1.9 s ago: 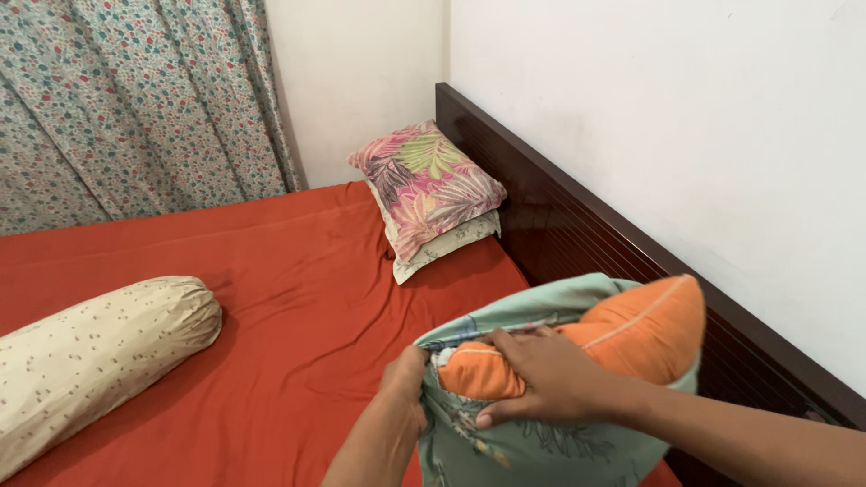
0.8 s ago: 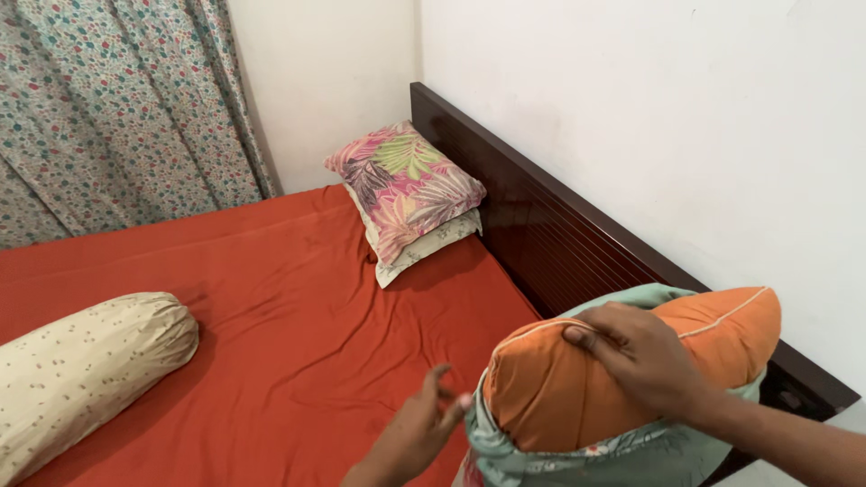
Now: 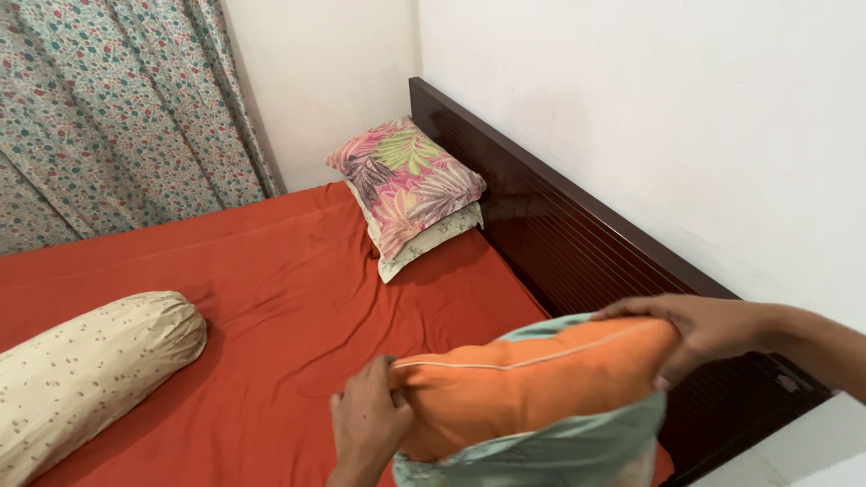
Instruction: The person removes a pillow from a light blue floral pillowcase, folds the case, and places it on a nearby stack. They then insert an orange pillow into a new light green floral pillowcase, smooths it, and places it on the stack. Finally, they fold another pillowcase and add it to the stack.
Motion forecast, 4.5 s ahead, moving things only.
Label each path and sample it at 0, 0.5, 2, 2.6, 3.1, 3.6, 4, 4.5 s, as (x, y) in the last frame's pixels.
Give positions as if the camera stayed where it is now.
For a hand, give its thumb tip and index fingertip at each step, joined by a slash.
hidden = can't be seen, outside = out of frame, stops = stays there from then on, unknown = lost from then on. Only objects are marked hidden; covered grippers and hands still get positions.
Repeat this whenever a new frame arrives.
orange pillow: (534, 392) (378, 443) (384, 385) (479, 402) (502, 404) (579, 440) (550, 445) (485, 419)
light blue floral pillowcase: (548, 453) (534, 429) (490, 435) (470, 473) (479, 475) outside (445, 468) (280, 471)
left hand: (407, 387)/(397, 354) (502, 372)/(479, 359) (416, 240)/(418, 257) (374, 397)/(359, 341) (389, 373)/(353, 352) (402, 365)/(394, 376) (409, 365)/(403, 379) (275, 414)/(264, 428)
right hand: (646, 387)/(593, 327) (542, 365)/(519, 326) (538, 363)/(511, 294) (571, 371)/(562, 347) (567, 320)/(542, 277) (452, 406)/(449, 366) (444, 371)/(432, 329) (505, 327)/(496, 277)

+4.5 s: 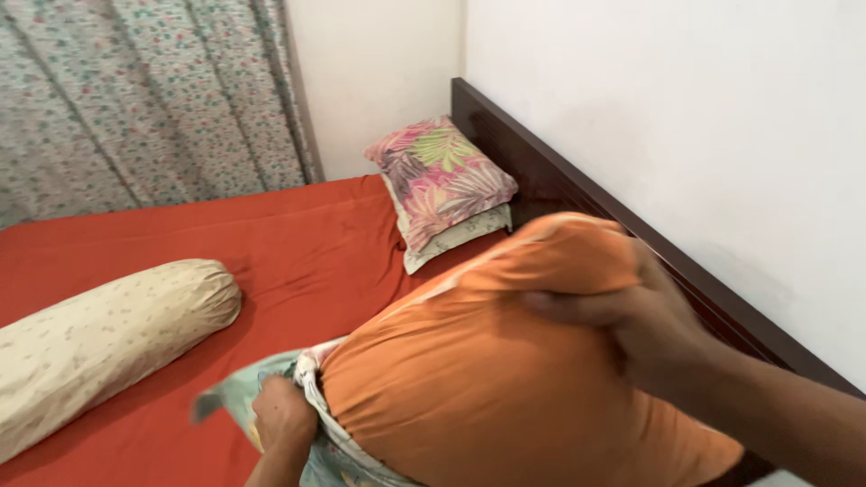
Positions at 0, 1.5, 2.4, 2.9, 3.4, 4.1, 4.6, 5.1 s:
orange pillow: (507, 386) (633, 379) (622, 376) (619, 360) (591, 375) (555, 362) (491, 368) (505, 289)
light blue floral pillowcase: (304, 426) (402, 422) (399, 402) (405, 380) (366, 339) (360, 338) (282, 352) (309, 345)
left hand: (306, 374)/(294, 386) (305, 366)/(309, 396) (199, 339)/(211, 360) (325, 296)/(320, 314) (424, 357)/(390, 349) (385, 333)/(395, 324) (401, 277)/(406, 276) (379, 220)/(382, 227)
right hand: (535, 304)/(531, 259) (530, 401)/(495, 362) (599, 353)/(549, 315) (558, 306)/(523, 275) (505, 313)/(496, 282) (525, 249)/(528, 240) (479, 400)/(472, 362) (509, 387)/(498, 311)

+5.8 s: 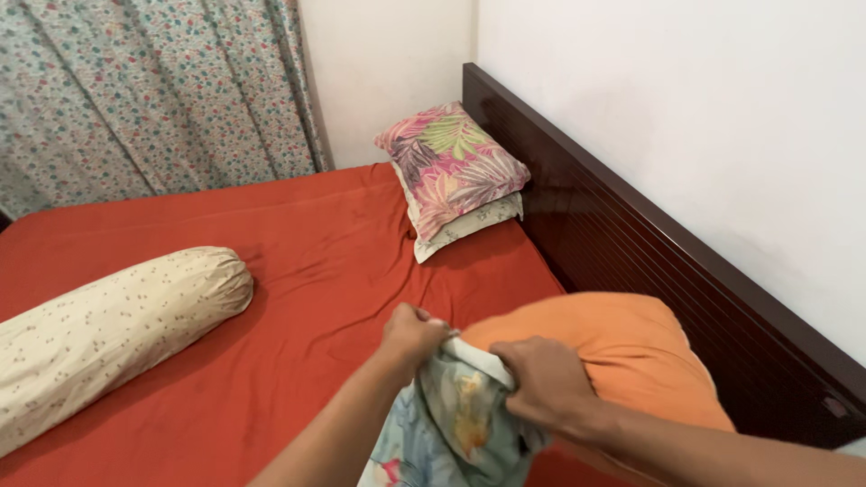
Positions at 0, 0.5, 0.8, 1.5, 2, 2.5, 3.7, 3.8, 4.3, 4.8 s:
orange pillow: (609, 372) (636, 412) (593, 412) (553, 390) (611, 429) (575, 460) (586, 454) (589, 453) outside (540, 476)
light blue floral pillowcase: (453, 426) (502, 455) (484, 461) outside (436, 458) outside outside outside outside outside
left hand: (450, 335)/(441, 326) (485, 436)/(500, 420) (467, 430)/(491, 421) (484, 458)/(486, 456) (404, 425)/(396, 430) outside (469, 485)/(437, 471) outside/(430, 477) (371, 479)/(335, 462) (352, 464)/(355, 468)
right hand: (509, 388)/(495, 366) (531, 418)/(523, 407) (559, 453)/(518, 393) (523, 409)/(506, 402) (648, 359)/(639, 346) (604, 415)/(607, 416) (473, 477)/(488, 461) (469, 484)/(487, 467) (490, 478)/(522, 460) (532, 448)/(551, 422)

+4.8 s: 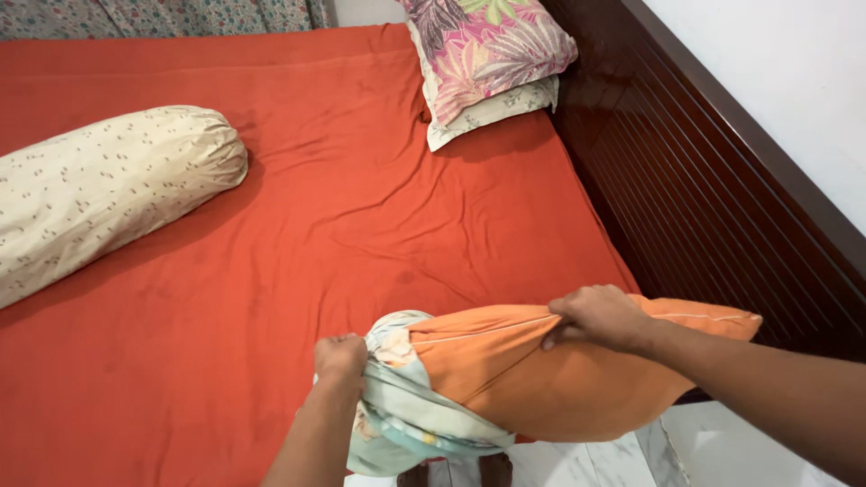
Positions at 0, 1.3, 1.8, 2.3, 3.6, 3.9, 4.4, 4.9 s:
orange pillow: (548, 372) (560, 382) (553, 380) (571, 363) (640, 307) (569, 194) (506, 335) (515, 365)
light blue floral pillowcase: (406, 406) (414, 353) (411, 383) (419, 385) (223, 314) (364, 287) stops
left hand: (361, 337)/(363, 341) (464, 350)/(400, 298) (407, 325)/(397, 328) (419, 310)/(431, 312) (264, 280)/(241, 282) (354, 214)/(342, 234) (421, 305)/(420, 311) (433, 337)/(436, 336)
right hand: (545, 347)/(568, 326) (471, 327)/(476, 324) (487, 328)/(481, 324) (463, 330)/(470, 270) (720, 152)/(693, 169) outside/(745, 12) (644, 232)/(616, 267) (597, 331)/(579, 358)

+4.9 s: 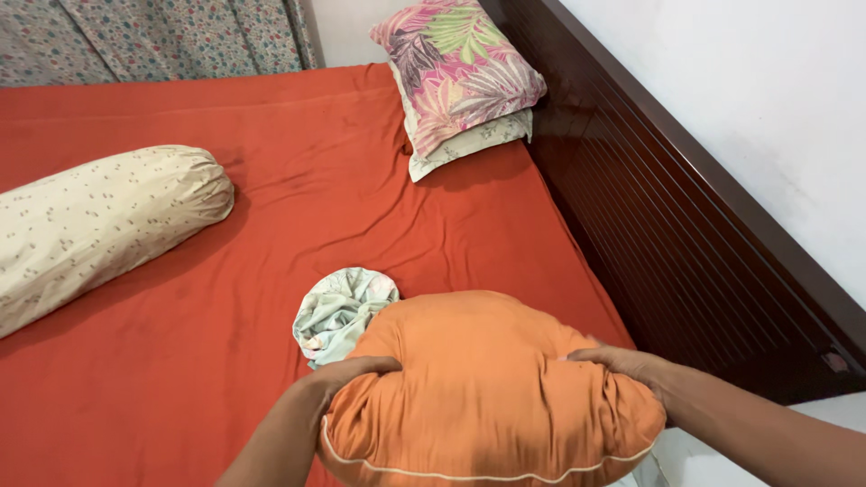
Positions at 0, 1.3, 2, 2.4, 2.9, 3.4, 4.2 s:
orange pillow: (487, 390) outside hidden hidden hidden hidden hidden
left hand: (406, 364)/(412, 363) outside unknown
right hand: (564, 353)/(551, 381) (338, 373)/(334, 258) outside unknown

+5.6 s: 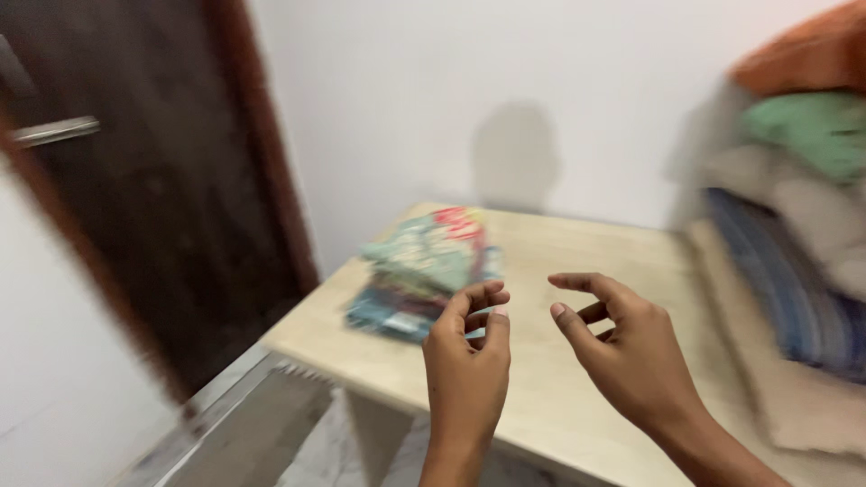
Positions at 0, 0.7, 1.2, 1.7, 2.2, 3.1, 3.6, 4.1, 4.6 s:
left hand: (497, 310)/(501, 288) outside unknown
right hand: (551, 305)/(551, 276) outside outside outside outside unknown

